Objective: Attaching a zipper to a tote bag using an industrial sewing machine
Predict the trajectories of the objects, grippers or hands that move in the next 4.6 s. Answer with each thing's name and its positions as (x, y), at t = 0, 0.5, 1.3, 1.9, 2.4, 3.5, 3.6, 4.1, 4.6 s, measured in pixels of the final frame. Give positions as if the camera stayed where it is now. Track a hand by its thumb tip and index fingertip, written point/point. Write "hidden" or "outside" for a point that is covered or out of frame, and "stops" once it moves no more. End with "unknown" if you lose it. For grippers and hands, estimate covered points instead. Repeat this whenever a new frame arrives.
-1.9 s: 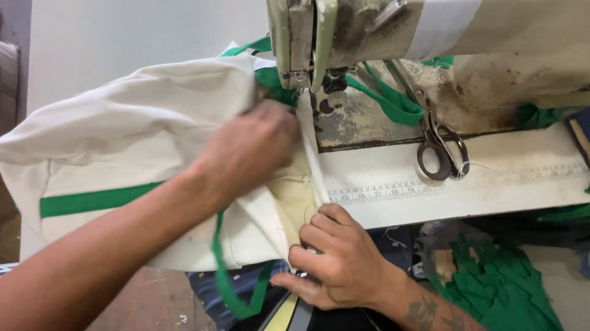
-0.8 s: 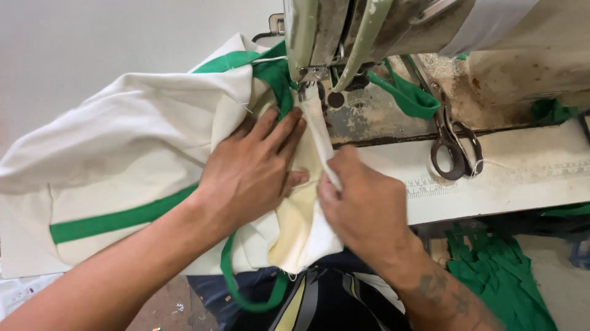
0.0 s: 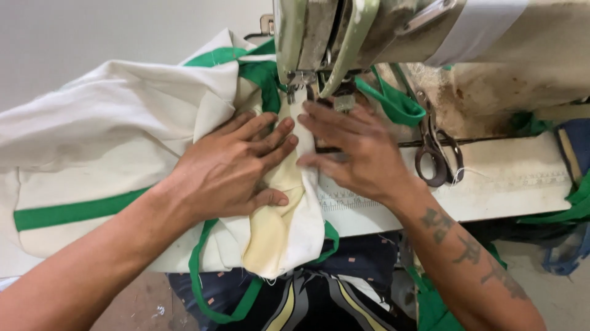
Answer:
white tote bag with green handles: (166, 156) (160, 155) (139, 129) (147, 153) (192, 186) (200, 198) (204, 198) (200, 205) (192, 198)
left hand: (291, 201)/(297, 135) (286, 205)/(300, 141) (276, 177)/(293, 114) (318, 307)/(299, 289) (289, 271)/(301, 198) (61, 163)/(48, 122) (198, 165)/(207, 117) (304, 249)/(319, 193) (267, 215)/(310, 209)
right hand: (303, 162)/(304, 118) (299, 169)/(297, 119) (299, 136)/(307, 93) (352, 230)/(361, 197) (314, 218)/(337, 229) (305, 231)/(321, 229) (311, 230)/(327, 224) (321, 233)/(327, 212) (318, 251)/(325, 246)

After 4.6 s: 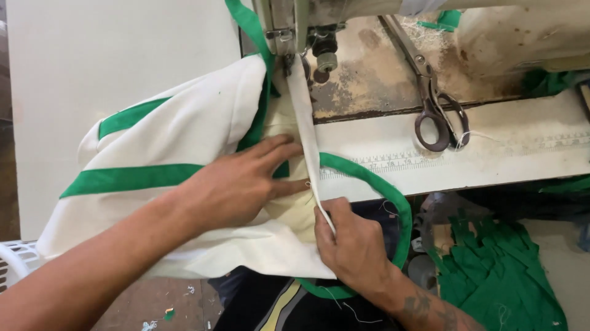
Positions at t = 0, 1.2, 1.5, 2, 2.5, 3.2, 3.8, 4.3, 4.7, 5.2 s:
white tote bag with green handles: (198, 170) (197, 176) (201, 179) (209, 189) (212, 175) (195, 186) (191, 176) (192, 176) (196, 177) (186, 180)
left hand: (267, 184)/(308, 178) (302, 205)/(295, 198) (285, 200)/(300, 202) (298, 188)/(298, 155) (295, 175)/(305, 130) (284, 185)/(288, 131) (289, 168)/(299, 130) (285, 171)/(298, 130) (286, 169)/(294, 131) (283, 168)/(293, 123)
right hand: (319, 219)/(325, 214) (318, 222)/(327, 215) (314, 232)/(325, 217) (329, 242)/(338, 244) (417, 205)/(420, 186) (300, 182)/(296, 128) (322, 167)/(333, 147) (313, 230)/(324, 240) (312, 255)/(324, 256) (298, 164)/(294, 119)

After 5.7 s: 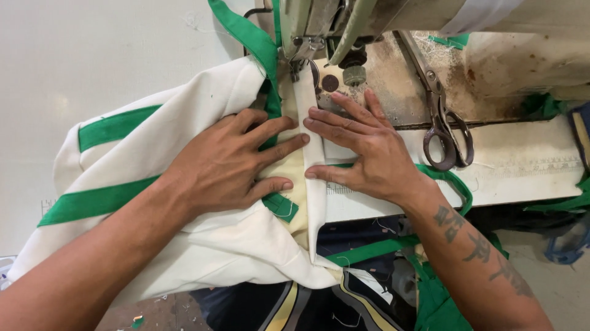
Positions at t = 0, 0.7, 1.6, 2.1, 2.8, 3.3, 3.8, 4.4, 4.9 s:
white tote bag with green handles: (180, 188) (179, 161) (187, 180) (198, 189) (209, 195) (211, 193) (219, 179) (225, 178) (218, 173)
left hand: (293, 187)/(307, 137) (287, 154)/(302, 98) (296, 299)/(296, 291) (267, 166)/(252, 156) (194, 108)/(191, 68) (225, 160)/(232, 121) (290, 195)/(288, 170) (283, 163)/(275, 142) (290, 159)/(288, 163)
right hand: (308, 175)/(306, 122) (308, 139)/(304, 84) (429, 107)/(430, 90) (315, 225)/(339, 208) (326, 247)/(337, 253) (321, 217)/(329, 187) (315, 163)/(302, 160) (317, 151)/(308, 149) (325, 195)/(328, 163)

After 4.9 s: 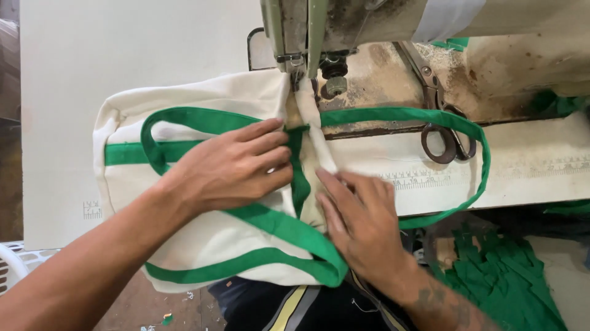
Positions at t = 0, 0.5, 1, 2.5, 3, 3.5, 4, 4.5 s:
white tote bag with green handles: (217, 179) (219, 178) (239, 178) (204, 194) (210, 190) (211, 186) (225, 189) (226, 185)
left hand: (282, 165)/(281, 169) (268, 180)/(278, 167) (280, 189)/(312, 157) (277, 295)/(269, 312) (272, 303)/(263, 306) (293, 216)/(306, 197) (302, 192)/(300, 195) (309, 206)/(305, 179)
right hand: (316, 198)/(315, 168) (295, 246)/(306, 250) (335, 265)/(337, 261) (313, 296)/(307, 292) (312, 283)/(308, 261) (315, 275)/(327, 290) (318, 276)/(326, 286) (320, 258)/(345, 287)

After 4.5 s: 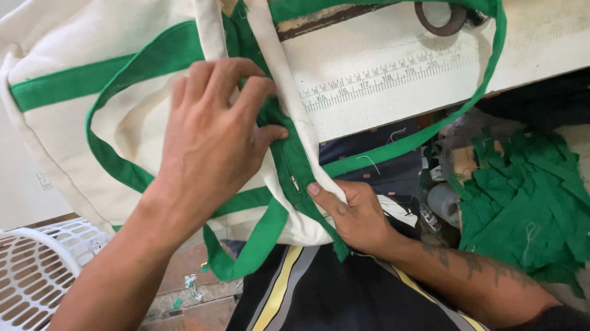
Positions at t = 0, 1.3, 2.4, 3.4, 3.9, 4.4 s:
white tote bag with green handles: (171, 120) (150, 111) (132, 103) (136, 100) (134, 99) (140, 98)
left hand: (281, 128)/(264, 91) (281, 117)/(227, 13) (271, 103)/(226, 13) (243, 67)/(214, 10) (248, 70)/(221, 4) (200, 64)/(194, 26)
right hand: (311, 188)/(344, 213) (310, 192)/(326, 170) (259, 58)/outside (265, 72)/outside (265, 74)/(240, 5) (261, 77)/(235, 3)

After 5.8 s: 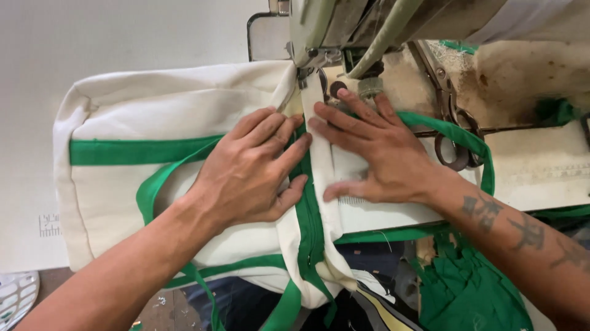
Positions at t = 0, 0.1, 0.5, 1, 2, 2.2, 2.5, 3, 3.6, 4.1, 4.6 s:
white tote bag with green handles: (194, 175) (193, 177) (194, 175) (186, 172) (194, 169) (196, 170) (200, 156) (199, 160) (198, 184) (211, 186) (208, 181)
left hand: (307, 179)/(308, 135) (307, 178)/(308, 137) (306, 178)/(306, 134) (300, 167)/(300, 122) (298, 141)/(301, 94) (300, 147)/(300, 99) (313, 205)/(314, 174) (302, 211)/(311, 183) (313, 326)/(313, 311) (315, 326)/(321, 244) (291, 265)/(327, 242)
right hand: (328, 189)/(319, 118) (339, 164)/(343, 100) (310, 193)/(311, 128) (311, 184)/(308, 119) (310, 158)/(306, 92) (318, 167)/(329, 115) (337, 230)/(358, 230) (338, 244)/(354, 254) (367, 272)/(339, 268) (338, 271)/(362, 295) (336, 274)/(361, 297)

